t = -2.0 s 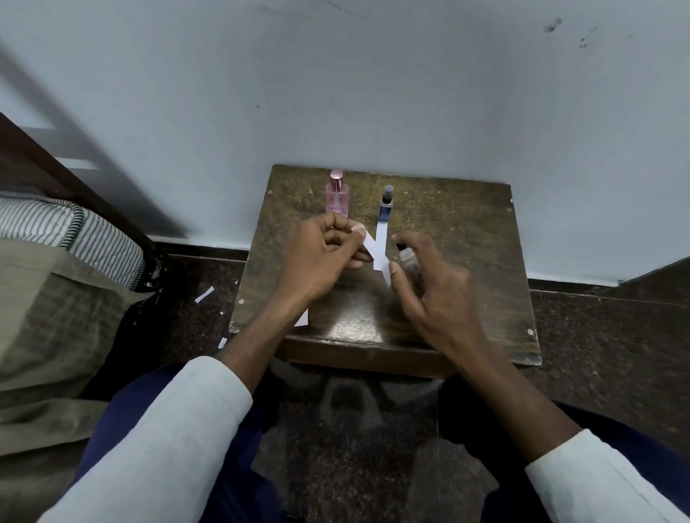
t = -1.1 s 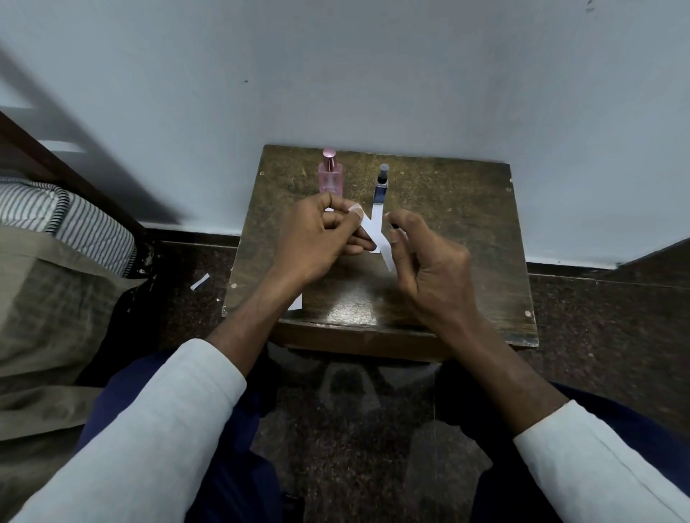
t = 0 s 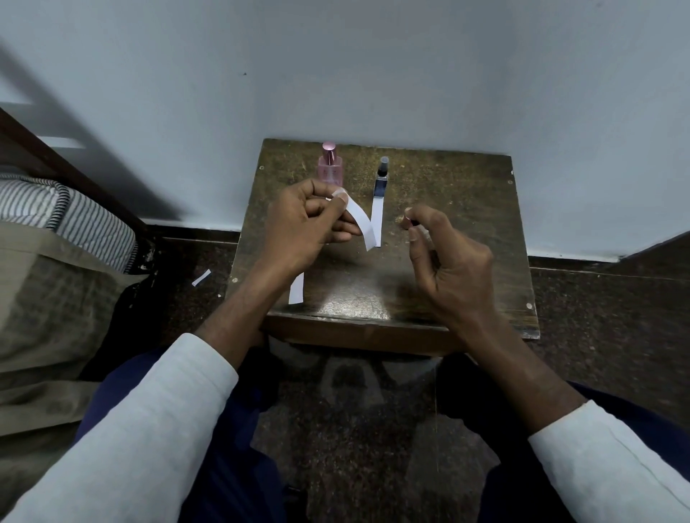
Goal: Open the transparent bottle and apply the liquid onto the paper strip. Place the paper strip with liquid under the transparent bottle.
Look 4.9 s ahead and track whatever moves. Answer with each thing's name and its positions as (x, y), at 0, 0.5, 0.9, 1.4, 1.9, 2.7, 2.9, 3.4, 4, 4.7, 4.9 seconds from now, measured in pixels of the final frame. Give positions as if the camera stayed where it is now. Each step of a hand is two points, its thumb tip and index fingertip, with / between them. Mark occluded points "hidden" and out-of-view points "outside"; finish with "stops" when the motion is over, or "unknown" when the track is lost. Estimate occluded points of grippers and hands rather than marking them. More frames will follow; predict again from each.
transparent glass bottle: (430, 251) (437, 255) (436, 252) (436, 247) (436, 228) (441, 199) (438, 200) (432, 194) (438, 196) stops
white paper strip: (361, 218) (358, 214) (362, 215) (375, 228) (372, 229) (378, 256) (381, 258) (381, 258) (389, 257) (376, 248) (384, 261)
left hand: (342, 196)/(341, 202) (338, 194)/(338, 197) (339, 194)/(341, 198) (360, 207)/(358, 211) (361, 211)/(361, 213) (372, 233)/(369, 238) (378, 242)/(376, 244) (376, 245)/(377, 245) (383, 244)/(381, 242) (398, 250)/(396, 248) (368, 253)/(360, 254)
right hand: (418, 227)/(413, 211) (424, 231)/(421, 213) (424, 228)/(418, 210) (424, 222)/(420, 207) (413, 228)/(437, 211) (428, 200)/(438, 187) (431, 199)/(441, 176) (430, 195)/(437, 168) (436, 229)/(450, 200) (397, 278)/(400, 263) (397, 274)/(398, 264)

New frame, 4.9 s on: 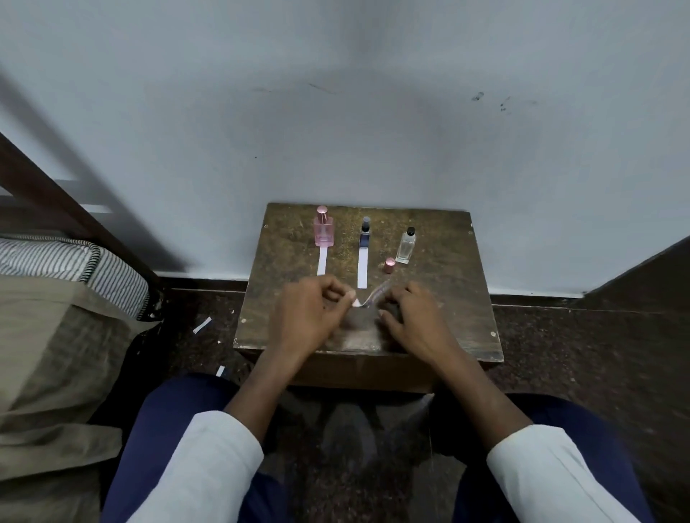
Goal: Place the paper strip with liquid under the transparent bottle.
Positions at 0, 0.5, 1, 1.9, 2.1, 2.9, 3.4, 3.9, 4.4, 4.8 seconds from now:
white paper strip: (369, 299) (383, 308) (364, 316) (364, 330) (350, 341) (388, 337) (392, 308) (383, 319) (367, 311) (358, 294)
left hand: (355, 293)/(349, 294) (368, 295)/(363, 294) (358, 285)/(353, 292) (369, 297)/(373, 296) (353, 309)/(349, 307) (376, 314)/(373, 309) (380, 310)/(378, 304) (366, 296)/(364, 294) (364, 296)/(363, 292) (347, 279)/(346, 277)
right hand: (381, 310)/(381, 302) (394, 309)/(385, 305) (389, 306)/(385, 304) (385, 310)/(384, 312) (387, 309)/(386, 309) (385, 310)/(385, 310) (385, 311)/(389, 310) (386, 307)/(386, 312) (366, 296)/(365, 311) (363, 306)/(363, 315)

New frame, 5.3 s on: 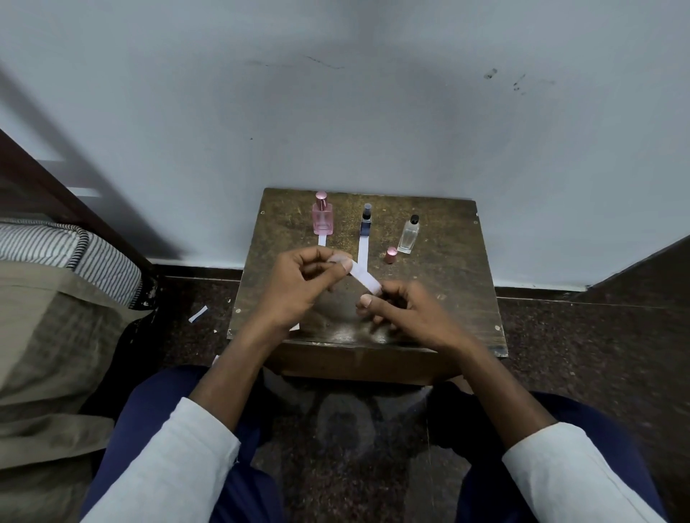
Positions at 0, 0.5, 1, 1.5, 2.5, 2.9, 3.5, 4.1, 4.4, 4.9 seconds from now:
white paper strip: (362, 276) (349, 269) (357, 294) (348, 291) (353, 284) (380, 288) (375, 291) (369, 290) (377, 301) (381, 296)
left hand: (351, 266)/(350, 261) (358, 283)/(352, 285) (369, 298)/(369, 296) (351, 278)/(346, 275) (347, 261)/(350, 260) (368, 279)/(374, 278) (369, 280)/(367, 281) (365, 274)/(363, 275) (373, 285)/(370, 285) (381, 275)/(379, 274)
right hand: (366, 294)/(361, 304) (380, 306)/(379, 305) (378, 309)/(377, 305) (378, 310)/(376, 306) (380, 311)/(385, 315) (376, 311)/(376, 307) (370, 302)/(374, 308) (394, 297)/(397, 289) (392, 265)/(392, 242) (390, 261)/(394, 251)

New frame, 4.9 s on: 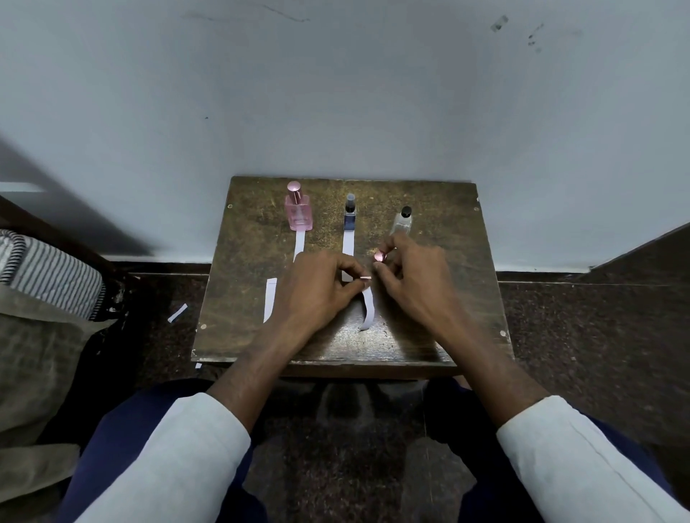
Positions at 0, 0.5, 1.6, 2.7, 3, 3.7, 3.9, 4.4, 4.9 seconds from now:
transparent glass bottle: (400, 229) (400, 229) (400, 231) (399, 232) (409, 224) (426, 216) (427, 213) (426, 212) (413, 221)
white paper strip: (369, 304) (375, 301) (374, 305) (372, 300) (376, 295) (409, 265) (409, 257) (409, 253) (409, 258)
metallic pink bottle cap: (378, 258) (421, 220) (410, 207) (404, 213) (419, 205) (439, 196) (439, 193) (437, 191) (421, 201)
left hand: (368, 278)/(366, 277) (370, 273)/(367, 273) (401, 235)/(399, 207) (375, 291)/(369, 263) (382, 290)/(377, 256) (413, 253)/(411, 221) (416, 246)/(410, 218) (411, 243)/(407, 209) (409, 259)/(395, 227)
right hand: (378, 261)/(383, 249) (419, 223)/(429, 218) (412, 214)/(413, 201) (399, 239)/(409, 218) (409, 229)/(421, 210) (426, 220)/(438, 205) (427, 216)/(439, 202) (426, 216)/(437, 199) (415, 224)/(421, 206)

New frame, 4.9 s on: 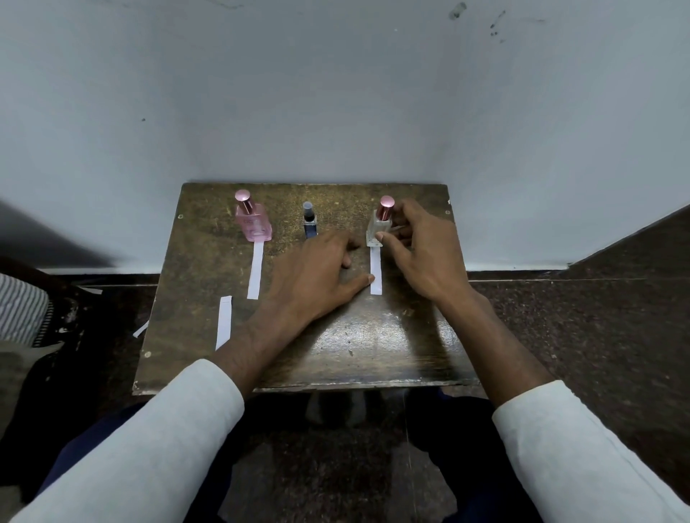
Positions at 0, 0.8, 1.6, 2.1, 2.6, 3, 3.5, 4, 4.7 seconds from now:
left hand: (375, 270)/(360, 235) (370, 267)/(359, 241) (291, 296)/(282, 276) (251, 334)/(218, 283) (266, 333)/(217, 271) (294, 359)/(266, 300) (311, 377)/(290, 318) (316, 379)/(291, 320) (312, 370)/(291, 318)
right hand: (380, 233)/(386, 213) (382, 247)/(391, 216) (400, 275)/(406, 251) (386, 311)/(414, 271) (376, 314)/(407, 273) (367, 336)/(395, 289) (335, 368)/(357, 317) (336, 371)/(357, 316) (339, 366)/(358, 315)

